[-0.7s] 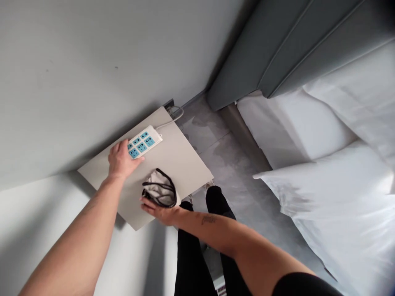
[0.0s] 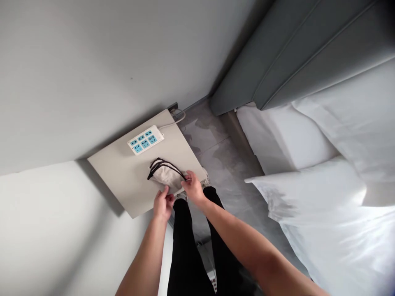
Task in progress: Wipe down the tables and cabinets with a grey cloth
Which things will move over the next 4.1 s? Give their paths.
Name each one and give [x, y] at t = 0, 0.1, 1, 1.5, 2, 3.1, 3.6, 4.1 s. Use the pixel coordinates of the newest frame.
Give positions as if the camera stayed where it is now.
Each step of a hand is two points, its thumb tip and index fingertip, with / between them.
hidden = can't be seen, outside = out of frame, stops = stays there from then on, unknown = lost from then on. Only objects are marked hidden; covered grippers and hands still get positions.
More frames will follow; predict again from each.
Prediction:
grey cloth with dark trim: [168, 177] [162, 178] [175, 174] [185, 166] [139, 170] [163, 189] [281, 223] hidden
left hand: [170, 185]/[164, 191] [166, 190]/[160, 193] [158, 211]/[149, 212] [135, 213]/[133, 217] [131, 215]/[134, 217] [136, 213]/[132, 215] [148, 239]/[145, 232] [185, 282]/[180, 259]
right hand: [182, 182]/[185, 172] [176, 185]/[179, 180] [193, 189]/[191, 172] [179, 182]/[174, 168] [141, 188]/[129, 195] [172, 201]/[167, 207] [293, 225]/[276, 200] unknown

